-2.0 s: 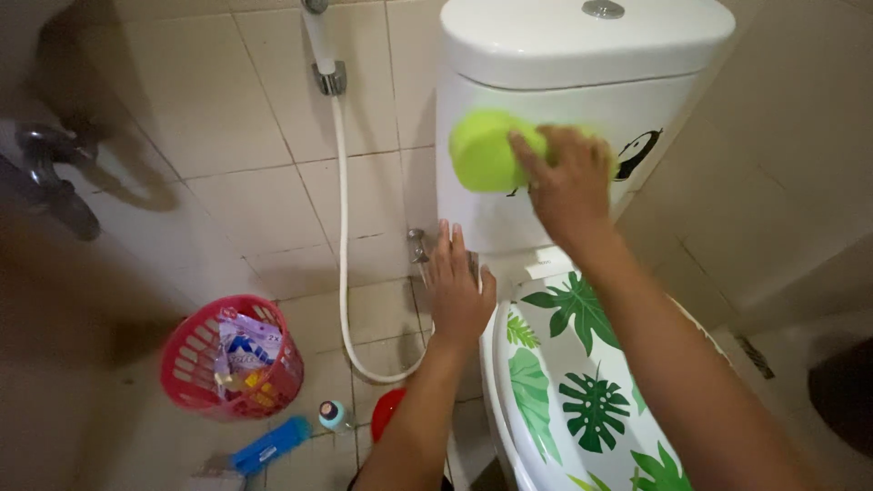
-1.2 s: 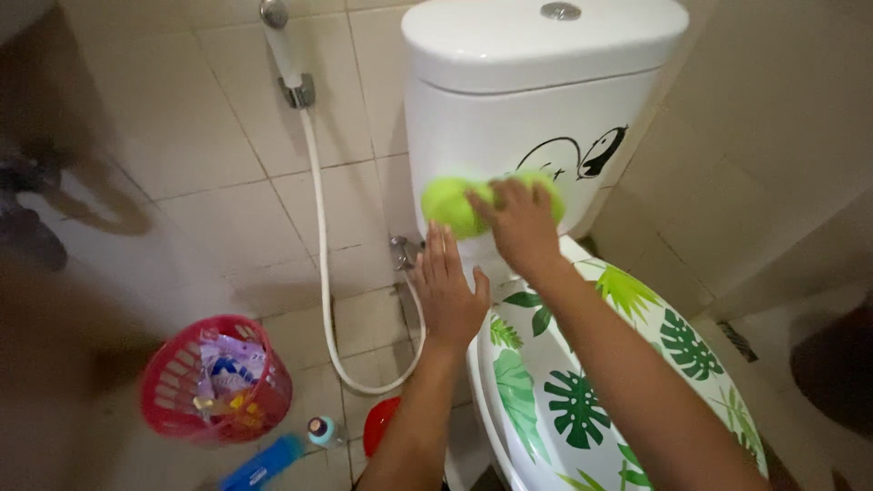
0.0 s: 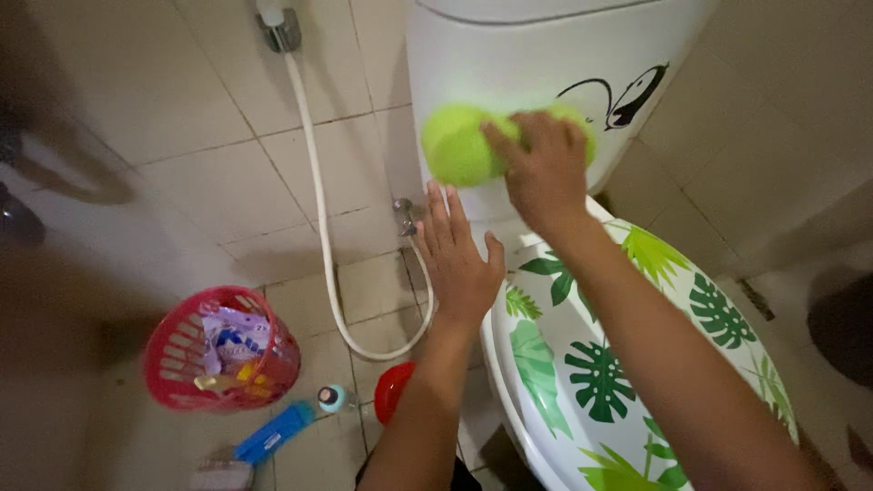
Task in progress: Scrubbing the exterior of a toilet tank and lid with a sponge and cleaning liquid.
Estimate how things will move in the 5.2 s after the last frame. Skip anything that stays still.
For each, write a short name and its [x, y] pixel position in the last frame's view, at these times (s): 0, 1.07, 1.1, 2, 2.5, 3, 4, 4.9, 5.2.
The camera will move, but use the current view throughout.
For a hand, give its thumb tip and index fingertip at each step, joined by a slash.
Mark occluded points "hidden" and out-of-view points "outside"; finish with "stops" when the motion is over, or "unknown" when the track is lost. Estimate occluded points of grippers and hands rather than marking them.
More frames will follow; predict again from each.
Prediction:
lime green sponge: [507, 143] [487, 216] [484, 214] [474, 224] [474, 223] [475, 213] [493, 220] [507, 218] [546, 81]
left hand: [489, 236]/[447, 188] [473, 252]/[450, 204] [473, 250]/[452, 202] [458, 255]/[440, 213] [457, 256]/[432, 206] [454, 241]/[426, 192] [469, 250]/[455, 199] [472, 247]/[434, 200] [485, 248]/[445, 203]
right hand: [519, 161]/[486, 124] [496, 246]/[519, 197] [496, 246]/[518, 199] [497, 253]/[492, 209] [505, 250]/[496, 206] [512, 243]/[509, 198] [491, 252]/[500, 201] [514, 232]/[483, 204] [540, 128]/[528, 61]

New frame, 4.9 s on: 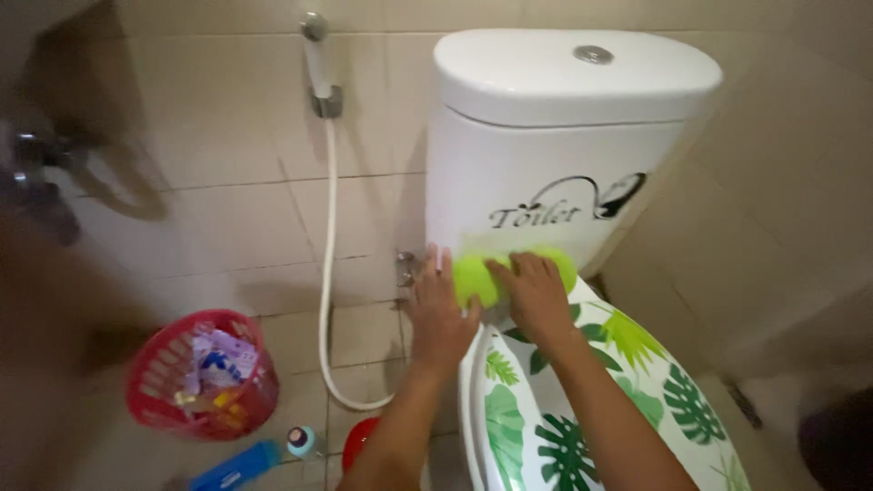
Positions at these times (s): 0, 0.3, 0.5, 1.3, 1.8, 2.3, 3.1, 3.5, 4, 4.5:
lime green sponge: [511, 276] [552, 161] [522, 210] [520, 213] [518, 299] [526, 301] [502, 290] [548, 295] [572, 170] [531, 260]
left hand: [475, 298]/[445, 251] [487, 301]/[454, 255] [482, 300]/[446, 254] [476, 293]/[452, 248] [492, 332]/[481, 268] [489, 337]/[490, 272] [468, 314]/[466, 271] [504, 320]/[514, 275] [498, 301]/[475, 251] [495, 304]/[469, 252]
right hand: [517, 290]/[490, 260] [545, 199]/[537, 144] [529, 224]/[506, 188] [521, 227]/[500, 200] [511, 325]/[493, 290] [519, 328]/[522, 288] [512, 327]/[530, 279] [516, 320]/[526, 274] [565, 194]/[556, 139] [522, 269]/[494, 240]

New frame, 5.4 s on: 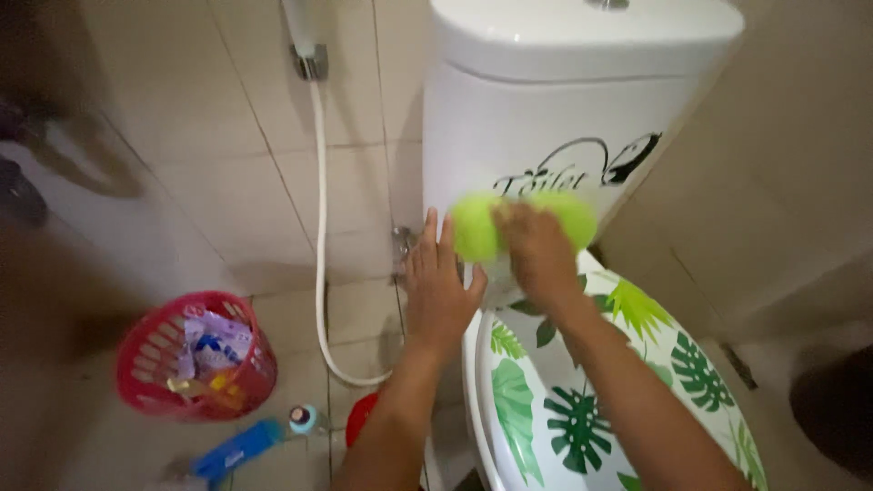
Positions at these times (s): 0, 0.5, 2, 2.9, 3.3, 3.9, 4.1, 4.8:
lime green sponge: [522, 225] [519, 187] [534, 177] [534, 184] [536, 240] [520, 216] [514, 241] [558, 144]
left hand: [477, 267]/[445, 215] [480, 255]/[443, 200] [480, 259]/[440, 205] [488, 261]/[454, 207] [493, 267]/[461, 210] [488, 262]/[454, 209] [488, 263]/[460, 212] [495, 258]/[465, 205]
right hand: [521, 237]/[499, 203] [508, 202]/[485, 169] [521, 192]/[495, 158] [521, 198]/[502, 161] [521, 258]/[509, 222] [510, 229]/[492, 193] [493, 260]/[483, 228] [540, 165]/[527, 123]

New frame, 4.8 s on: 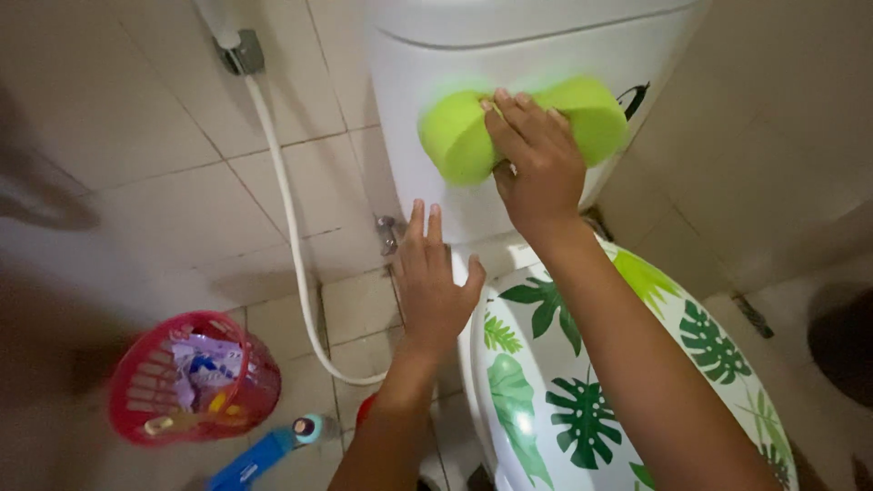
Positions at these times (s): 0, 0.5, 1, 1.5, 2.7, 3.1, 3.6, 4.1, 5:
lime green sponge: [524, 130] [537, 138] [509, 158] [490, 212] [465, 245] [448, 231] [447, 249] [438, 241] [448, 244]
left hand: [470, 260]/[429, 207] [472, 268]/[430, 220] [474, 273]/[429, 226] [458, 279]/[423, 225] [444, 272]/[419, 226] [432, 267]/[392, 225] [428, 280]/[399, 233] [427, 271]/[397, 223] [436, 273]/[407, 227]
right hand: [507, 155]/[487, 110] [520, 161]/[491, 117] [493, 177]/[469, 138] [480, 229]/[457, 195] [458, 275]/[463, 220] [468, 263]/[482, 216] [478, 272]/[469, 226] [458, 278]/[455, 230] [470, 270]/[459, 230]

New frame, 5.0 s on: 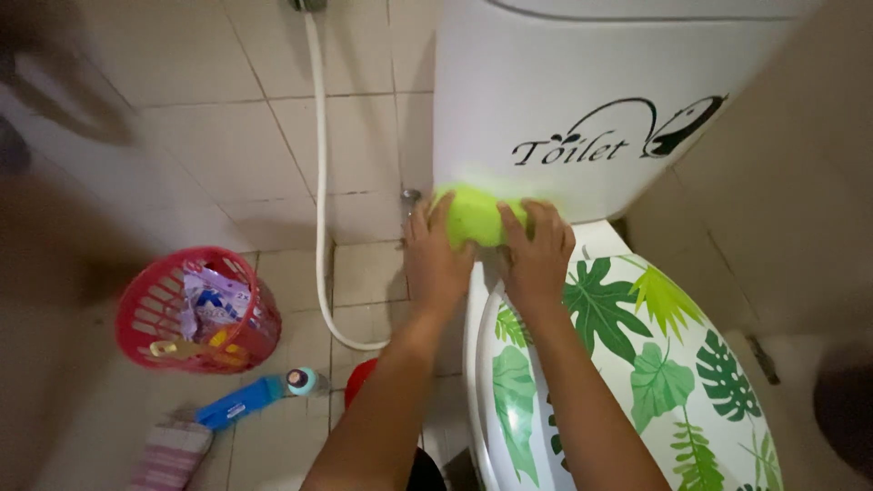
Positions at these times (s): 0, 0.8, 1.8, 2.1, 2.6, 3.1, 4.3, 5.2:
lime green sponge: [488, 218] [500, 212] [497, 211] [499, 234] [505, 224] [540, 194] [573, 158] [550, 198]
left hand: [471, 246]/[450, 194] [472, 236]/[449, 182] [467, 236]/[448, 178] [473, 260]/[452, 213] [472, 245]/[454, 197] [486, 251]/[443, 191] [517, 248]/[477, 188] [514, 255]/[483, 191]
right hand: [505, 249]/[503, 205] [512, 244]/[511, 199] [507, 243]/[504, 199] [499, 258]/[495, 217] [480, 254]/[494, 199] [528, 215]/[524, 169] [560, 175]/[551, 137] [546, 217]/[529, 173]

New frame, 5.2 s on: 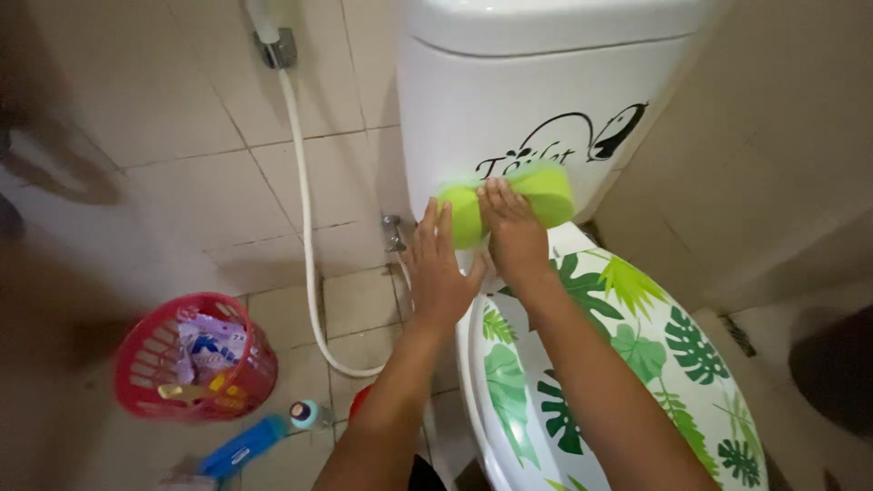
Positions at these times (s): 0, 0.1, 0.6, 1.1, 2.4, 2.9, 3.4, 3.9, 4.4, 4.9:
lime green sponge: [503, 206] [508, 204] [557, 114] [511, 189] [491, 233] [569, 244] [598, 273] [603, 262] [664, 94] [580, 162]
left hand: [478, 259]/[443, 204] [475, 257]/[443, 203] [488, 259]/[454, 211] [483, 258]/[452, 208] [473, 259]/[465, 217] [537, 277]/[520, 226] [568, 312]/[553, 236] [599, 297]/[615, 239] [645, 150]/[695, 59] [583, 193]/[606, 142]
right hand: [503, 223]/[482, 186] [502, 216]/[487, 186] [550, 132]/[539, 86] [506, 203]/[492, 173] [488, 262]/[493, 213] [590, 286]/[615, 219] [630, 306]/[650, 246] [623, 291]/[630, 234] [669, 148]/[719, 65] [606, 187]/[615, 145]

